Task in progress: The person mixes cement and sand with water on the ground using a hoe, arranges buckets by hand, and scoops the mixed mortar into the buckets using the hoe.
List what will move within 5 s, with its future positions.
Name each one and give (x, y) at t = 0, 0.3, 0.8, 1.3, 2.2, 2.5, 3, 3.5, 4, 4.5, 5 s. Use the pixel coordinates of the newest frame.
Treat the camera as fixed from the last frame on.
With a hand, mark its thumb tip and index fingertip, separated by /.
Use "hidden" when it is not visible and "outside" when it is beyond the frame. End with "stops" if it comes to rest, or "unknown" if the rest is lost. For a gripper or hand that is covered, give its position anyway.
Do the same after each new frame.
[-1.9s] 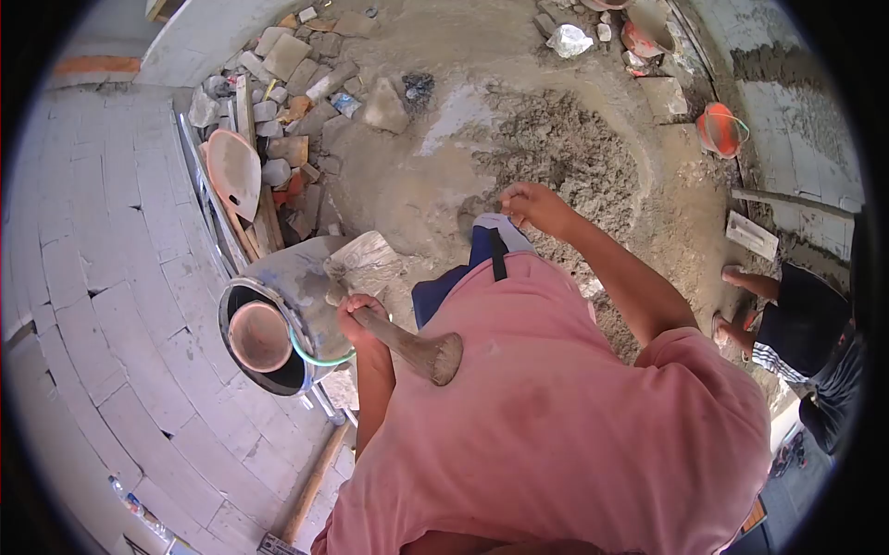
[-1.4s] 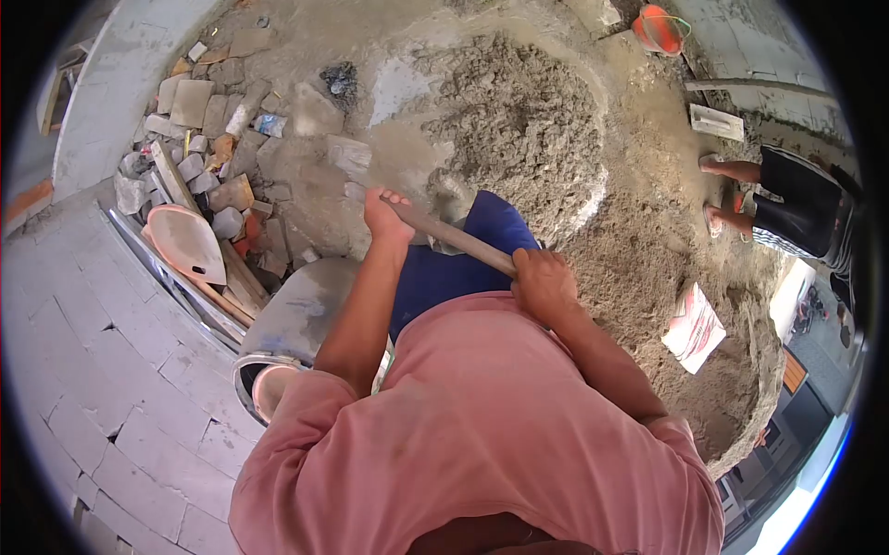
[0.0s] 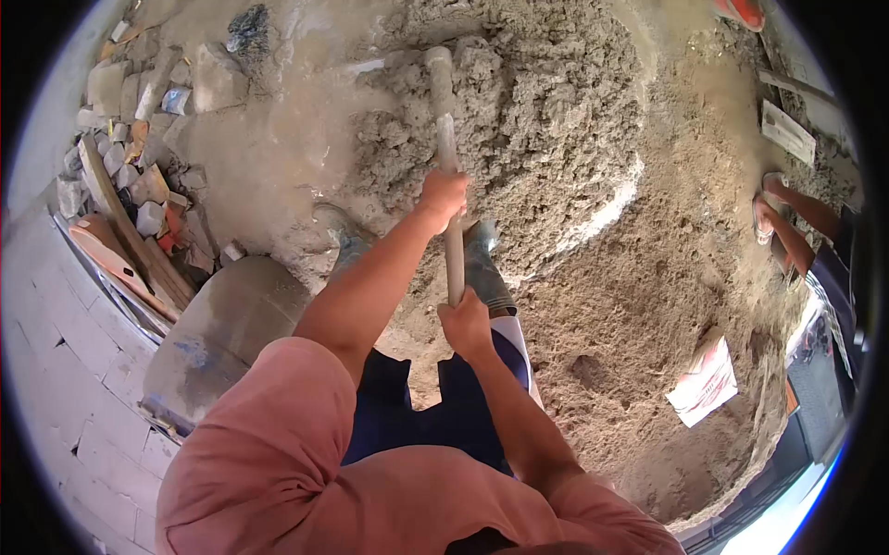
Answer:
hoe with long wooden handle: (446, 153) (429, 36) (415, 204) (424, 145) (406, 41) (478, 183) (354, 6) (385, 144) (560, 142) (512, 161) outside
left hand: (463, 188)/(456, 190) (464, 65)/(455, 70) (439, 234)/(430, 229) (445, 170)/(443, 176) (421, 101)/(397, 87) (507, 235)/(496, 226) (372, 31)/(349, 23) (412, 185)/(402, 187) (599, 230)/(585, 213) (513, 197)/(507, 195) (572, 28)/(555, 23)
right hand: (440, 308)/(454, 301) (444, 226)/(458, 217) (417, 365)/(433, 349) (427, 291)/(438, 288) (393, 138)/(394, 139) (477, 316)/(476, 313) (335, 124)/(335, 118) (391, 235)/(392, 230) (526, 360)/(533, 348) (440, 306)/(446, 307) (520, 99)/(520, 102)

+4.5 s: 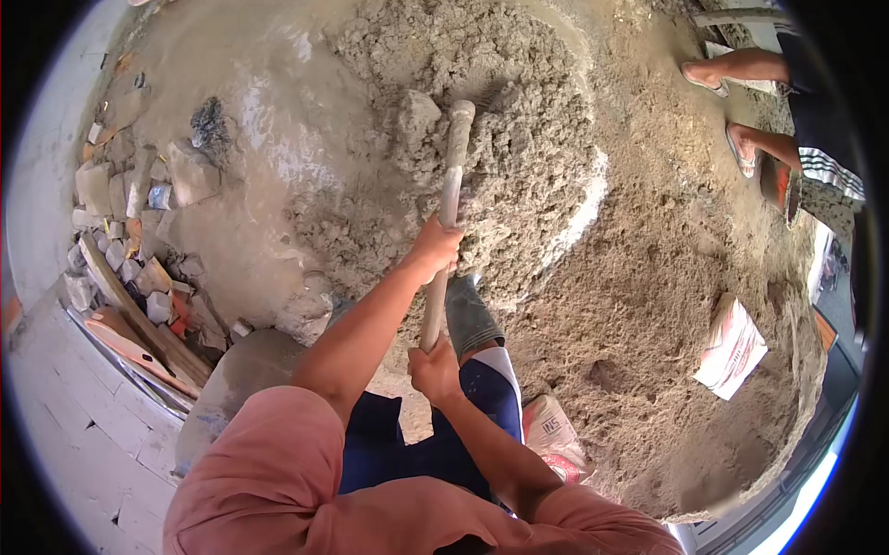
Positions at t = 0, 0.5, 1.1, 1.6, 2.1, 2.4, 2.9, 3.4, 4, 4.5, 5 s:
hoe with long wooden handle: (450, 197) (461, 8) (433, 41) (432, 122) (410, 157) (324, 112) (405, 221) (433, 312) (245, 106) (379, 241) (359, 281)
left hand: (461, 230)/(455, 231) (470, 49)/(455, 50) (438, 97)/(414, 82) (439, 153)/(427, 145) (438, 240)/(422, 218) (344, 78)/(335, 70) (439, 246)/(427, 238) (482, 352)/(477, 360) (272, 116)/(269, 124) (417, 257)/(413, 257) (417, 329)/(420, 320)
right hand: (412, 348)/(421, 348) (429, 140)/(432, 142) (397, 185)/(398, 176) (411, 224)/(410, 222) (415, 361)/(419, 351) (320, 118)/(320, 118) (455, 368)/(456, 363) (513, 467)/(520, 453) (248, 201)/(252, 199) (427, 346)/(430, 343) (489, 403)/(482, 385)

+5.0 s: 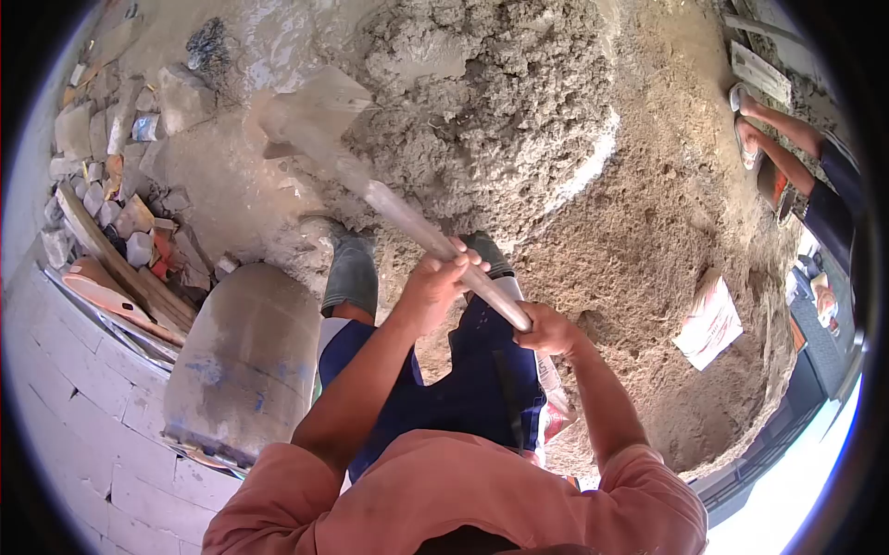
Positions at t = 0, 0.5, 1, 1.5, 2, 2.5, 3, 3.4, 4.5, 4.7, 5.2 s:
hoe with long wooden handle: (389, 204) (297, 178) (468, 271) (273, 441) (196, 412) (139, 372) hidden hidden (533, 49) (628, 51) (430, 97)
left hand: (460, 257)/(460, 248) (332, 188)/(333, 194) (520, 293)/(513, 287) (257, 406)/(269, 428) (153, 388)/(162, 404) (115, 375)/(119, 383) unknown
right hand: (513, 338)/(505, 321) (329, 251)/(335, 253) (593, 366)/(594, 354) (492, 477)/(488, 448) (559, 430)/(556, 429) (554, 410)/(548, 406) unknown

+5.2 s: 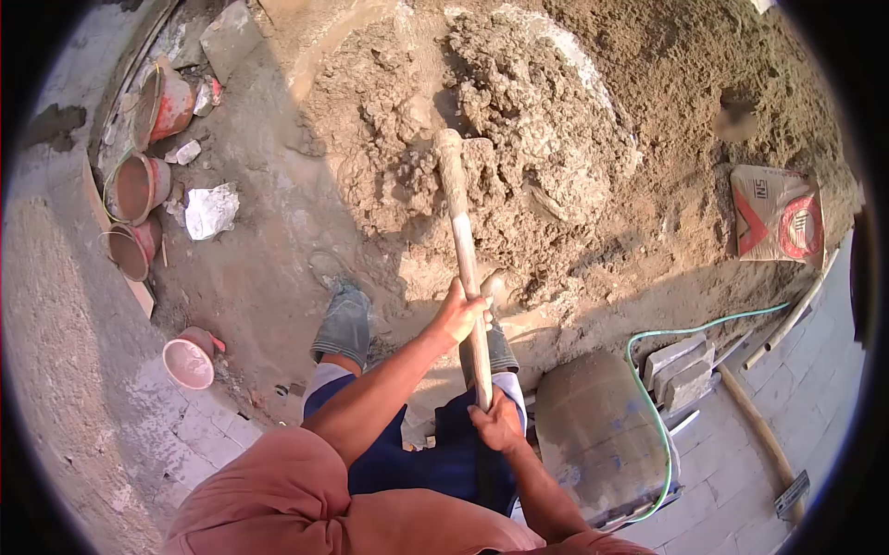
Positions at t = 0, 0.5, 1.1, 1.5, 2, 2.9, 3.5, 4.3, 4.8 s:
hoe with long wooden handle: (463, 243) (383, 58) (503, 301) (322, 39) (470, 245) (311, 165) (467, 323) (483, 204) (610, 193)
left hand: (488, 295)/(478, 279) (395, 85)/(384, 87) (526, 336)/(524, 325) (337, 78)/(326, 78) (503, 295)/(497, 289) (339, 196)/(335, 197) (424, 426)/(414, 407) (415, 340)/(408, 332) (500, 296)/(491, 282)
right hand: (472, 403)/(481, 394) (363, 122)/(363, 121) (530, 453)/(531, 443) (313, 141)/(313, 141) (507, 379)/(506, 375) (322, 243)/(324, 244) (476, 351)/(461, 351) (447, 233)/(443, 238) (561, 202)/(561, 205)

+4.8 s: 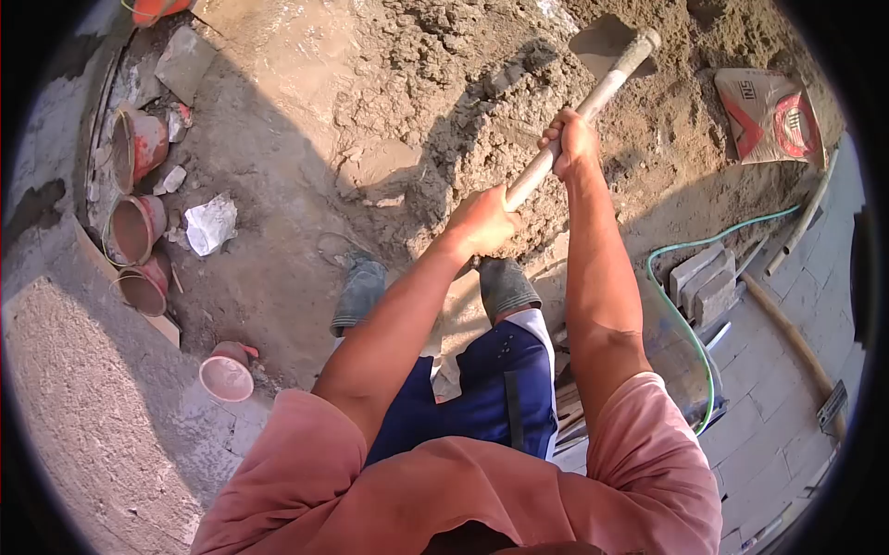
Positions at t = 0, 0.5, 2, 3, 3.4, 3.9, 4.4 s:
hoe with long wooden handle: (590, 107) (467, 140) (365, 206) (444, 212) (573, 51) (450, 232) (540, 63)
left hand: (505, 227)/(494, 216) (418, 315)/(406, 299) (419, 370)/(416, 366) (447, 396)/(445, 381) (582, 129)/(581, 134) (416, 390)/(416, 376) (545, 91)/(545, 99)
right hand: (545, 126)/(546, 128) (425, 196)/(431, 193) (367, 292)/(382, 286) (418, 310)/(426, 306) (560, 80)/(560, 90) (409, 301)/(413, 302) (518, 54)/(530, 55)

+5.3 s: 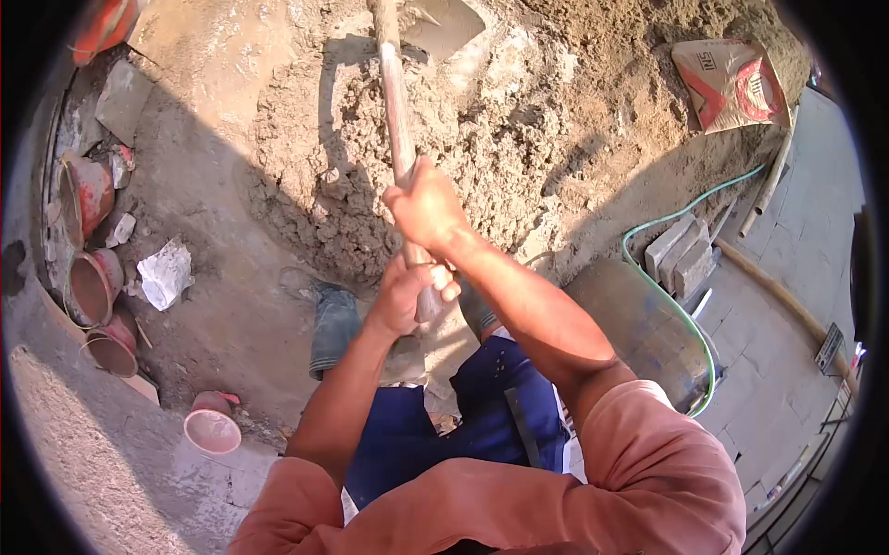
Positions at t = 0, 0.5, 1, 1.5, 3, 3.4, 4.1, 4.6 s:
hoe with long wooden handle: (397, 111) (375, 126) (421, 297) (418, 224) (296, 216) (234, 281) (152, 379) (111, 392)
left hand: (432, 269)/(440, 260) (416, 225)/(418, 232) (482, 490)/(476, 475) (439, 352)/(445, 348) (319, 545)/(322, 537) (234, 550)/(237, 541) (237, 550)/(244, 545) (247, 545)/(255, 538)
right hand: (393, 191)/(414, 184) (376, 172)/(387, 173) (423, 437)/(430, 432) (429, 284)/(435, 285) (350, 222)/(377, 215) (244, 304)/(259, 263) (172, 405)/(172, 394) (121, 408)/(128, 402)

